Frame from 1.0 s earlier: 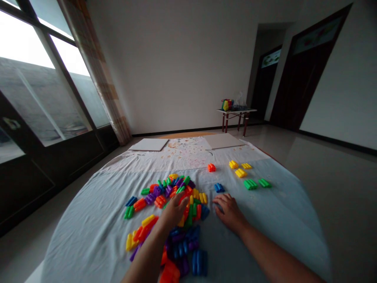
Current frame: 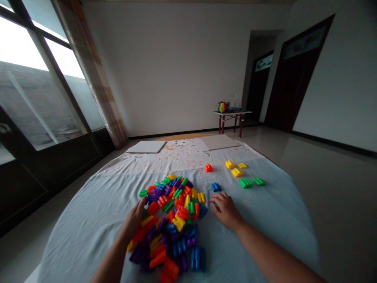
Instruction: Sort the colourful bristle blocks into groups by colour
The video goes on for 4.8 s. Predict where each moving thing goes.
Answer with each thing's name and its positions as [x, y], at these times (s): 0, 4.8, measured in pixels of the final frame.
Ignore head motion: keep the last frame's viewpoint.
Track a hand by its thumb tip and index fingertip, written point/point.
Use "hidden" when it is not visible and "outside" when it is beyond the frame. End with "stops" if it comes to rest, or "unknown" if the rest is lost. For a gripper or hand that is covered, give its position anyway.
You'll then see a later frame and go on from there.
left hand: [143, 201]/[147, 199] [118, 216]/[128, 217]
right hand: [215, 206]/[210, 202] [229, 179]/[226, 176]

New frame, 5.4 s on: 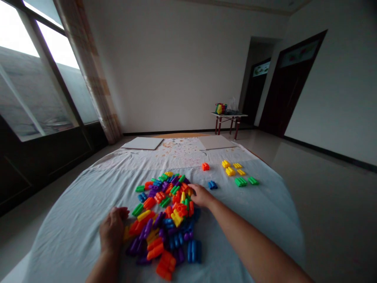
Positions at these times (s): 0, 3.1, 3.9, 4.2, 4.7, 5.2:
orange bristle block: hidden [191, 218] [183, 222] [204, 196] [215, 183] [207, 174]
right hand: [193, 196]/[186, 187] [212, 192]/[205, 189] [183, 238]/[184, 216] [206, 204]/[201, 190] [218, 188]/[213, 179] [210, 177]/[205, 171]

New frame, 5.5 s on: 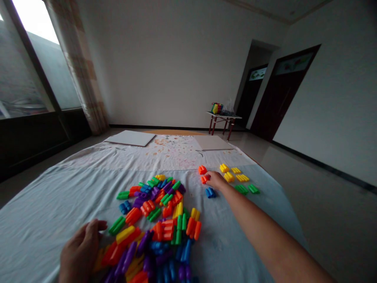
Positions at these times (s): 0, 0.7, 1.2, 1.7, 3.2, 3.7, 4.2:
orange bristle block: [194, 229] [198, 227] [208, 225] [212, 185] [208, 181] stops
joined green bristle blocks: [181, 228] [181, 228] [181, 228] [181, 228] [188, 236] [193, 236] [202, 232]
yellow bristle block: [178, 210] [178, 210] [178, 210] [178, 210] [184, 212] [180, 223] [158, 213]
right hand: [208, 182]/[205, 178] [198, 244]/[191, 220] [211, 221]/[208, 209] [214, 191]/[209, 180] [197, 235]/[189, 216] [199, 232]/[191, 219] [209, 225]/[200, 214]

